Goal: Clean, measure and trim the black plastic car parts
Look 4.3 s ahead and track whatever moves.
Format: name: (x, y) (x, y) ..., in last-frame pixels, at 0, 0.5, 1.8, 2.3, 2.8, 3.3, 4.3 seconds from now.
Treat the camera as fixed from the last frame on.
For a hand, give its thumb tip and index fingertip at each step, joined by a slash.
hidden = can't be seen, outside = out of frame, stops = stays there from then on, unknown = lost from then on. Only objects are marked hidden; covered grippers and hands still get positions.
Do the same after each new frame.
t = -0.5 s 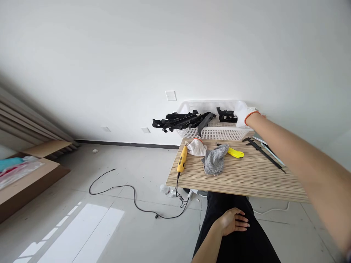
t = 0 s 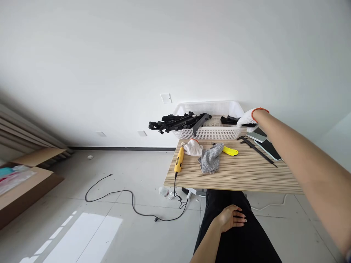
long black plastic car part: (190, 122) (190, 122) (241, 217) (219, 182) (220, 160) (221, 169) (221, 167)
black caliper: (256, 149) (256, 149) (256, 149) (256, 149) (249, 158) (245, 148) (237, 126)
left hand: (237, 208)/(241, 212) (237, 208)/(241, 212) (211, 195)/(231, 206) (230, 201)/(231, 207) (229, 169)/(228, 174) (226, 166)/(225, 172) (225, 166)/(223, 173)
right hand: (235, 123)/(243, 127) (231, 115)/(237, 116) (233, 135)/(231, 144) (240, 133)/(238, 134) (252, 162)/(254, 160) unknown

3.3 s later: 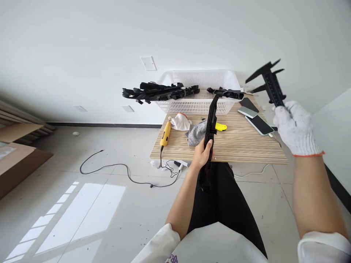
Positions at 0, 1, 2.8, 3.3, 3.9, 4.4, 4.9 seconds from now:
long black plastic car part: (208, 142) (208, 140) (219, 157) (221, 139) stops
black caliper: (235, 123) (229, 97) (210, 124) (223, 116) stops
left hand: (212, 139)/(211, 145) (211, 139)/(209, 146) (213, 151)/(212, 147) (219, 249)/outside (198, 176)/(201, 142) (215, 170)/(205, 137) unknown

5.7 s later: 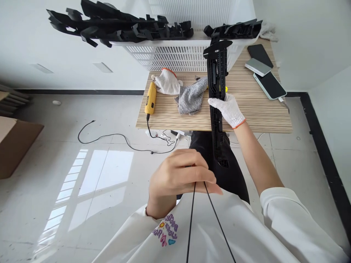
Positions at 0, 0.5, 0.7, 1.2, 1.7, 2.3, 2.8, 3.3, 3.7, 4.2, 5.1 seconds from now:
left hand: (227, 194)/(212, 181) (218, 180)/(213, 173) (212, 167)/(216, 168) (211, 161)/(218, 163) (211, 172)/(223, 169) (212, 169)/(224, 168) (210, 168)/(222, 168) (212, 166)/(222, 168) (209, 168)/(223, 166) (212, 167)/(222, 166) (207, 181)/(217, 179)

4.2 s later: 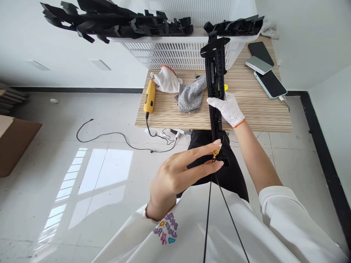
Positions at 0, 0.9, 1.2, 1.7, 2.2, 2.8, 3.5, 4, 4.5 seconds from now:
long black plastic car part: (216, 103) (215, 104) (215, 106) (209, 110) stops
black caliper: (220, 66) (220, 69) (219, 70) (221, 70) (253, 58) (240, 57) (246, 50) (244, 33) (244, 35)
left hand: (212, 166)/(222, 165) (206, 180)/(217, 178) (206, 155)/(213, 139) (215, 119)/(208, 112) (213, 120)/(205, 115) stops
right hand: (206, 99)/(210, 101) (206, 100)/(211, 102) (207, 100)/(211, 102) (210, 95)/(213, 98) (248, 70)/(254, 90) (249, 68)/(246, 73) (239, 60)/(256, 71) (251, 47)/(257, 41) (249, 48)/(256, 47)

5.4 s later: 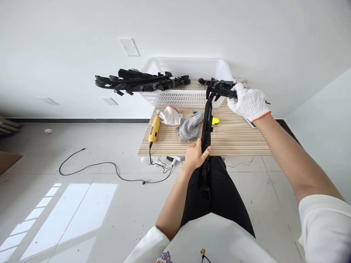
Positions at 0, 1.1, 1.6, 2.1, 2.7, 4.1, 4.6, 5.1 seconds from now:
long black plastic car part: (206, 141) (206, 142) (206, 141) (206, 141) (205, 140) (206, 139) (206, 143) (200, 152)
black caliper: (225, 92) (222, 107) (221, 107) (221, 107) (222, 106) (244, 94) (213, 118) (213, 118)
left hand: (209, 146)/(203, 145) (209, 147)/(203, 144) (209, 147)/(203, 145) (209, 147)/(203, 144) (209, 147)/(203, 144) (209, 147)/(205, 148) (199, 140)/(196, 136) unknown
right hand: (230, 98)/(236, 89) (226, 109)/(232, 103) (227, 109)/(232, 108) (225, 110)/(230, 101) (227, 109)/(232, 104) (234, 109)/(237, 108) (207, 129)/(213, 133) (209, 129)/(210, 133)

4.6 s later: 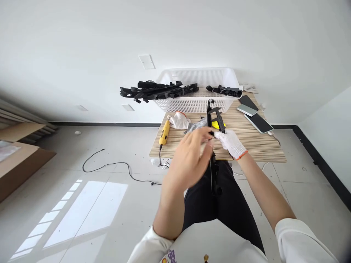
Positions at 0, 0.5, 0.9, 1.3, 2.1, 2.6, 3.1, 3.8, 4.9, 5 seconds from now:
long black plastic car part: (212, 146) (206, 155) (210, 161) (206, 163) (209, 164) (205, 160) (210, 155) (211, 150) (209, 149) (209, 149)
black caliper: (220, 122) (220, 122) (221, 124) (219, 127) (228, 134) (221, 132) (226, 129) (228, 130) (226, 138) (223, 142)
right hand: (214, 133)/(219, 137) (216, 132)/(217, 136) (215, 132)/(216, 134) (220, 122)/(221, 137) (230, 137)/(237, 137) (225, 136)/(230, 122) (232, 132)/(235, 127) (233, 132)/(236, 121) (230, 141)/(234, 124) (229, 144)/(231, 127)

